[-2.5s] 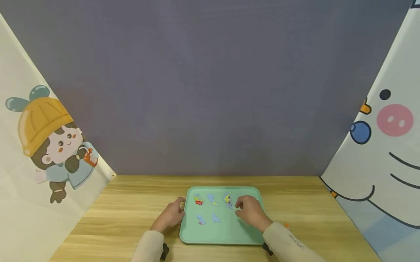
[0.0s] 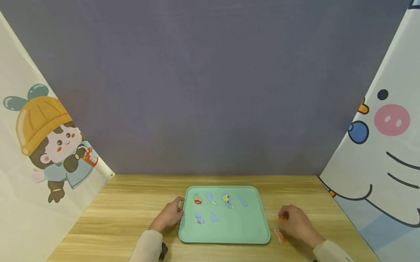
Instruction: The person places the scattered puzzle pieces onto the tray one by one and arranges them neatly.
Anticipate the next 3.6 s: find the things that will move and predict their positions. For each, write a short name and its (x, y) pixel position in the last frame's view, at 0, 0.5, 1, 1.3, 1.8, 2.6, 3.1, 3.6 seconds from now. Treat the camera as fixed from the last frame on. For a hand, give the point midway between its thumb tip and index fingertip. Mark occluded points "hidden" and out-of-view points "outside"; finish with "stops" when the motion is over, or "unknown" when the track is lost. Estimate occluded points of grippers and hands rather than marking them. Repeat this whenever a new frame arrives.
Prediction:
small orange puzzle piece: (283, 218) (257, 215) (232, 217) (231, 217) stops
right hand: (283, 224) (257, 217) (234, 221) (229, 223) (239, 215) (275, 226) (283, 237) (282, 236)

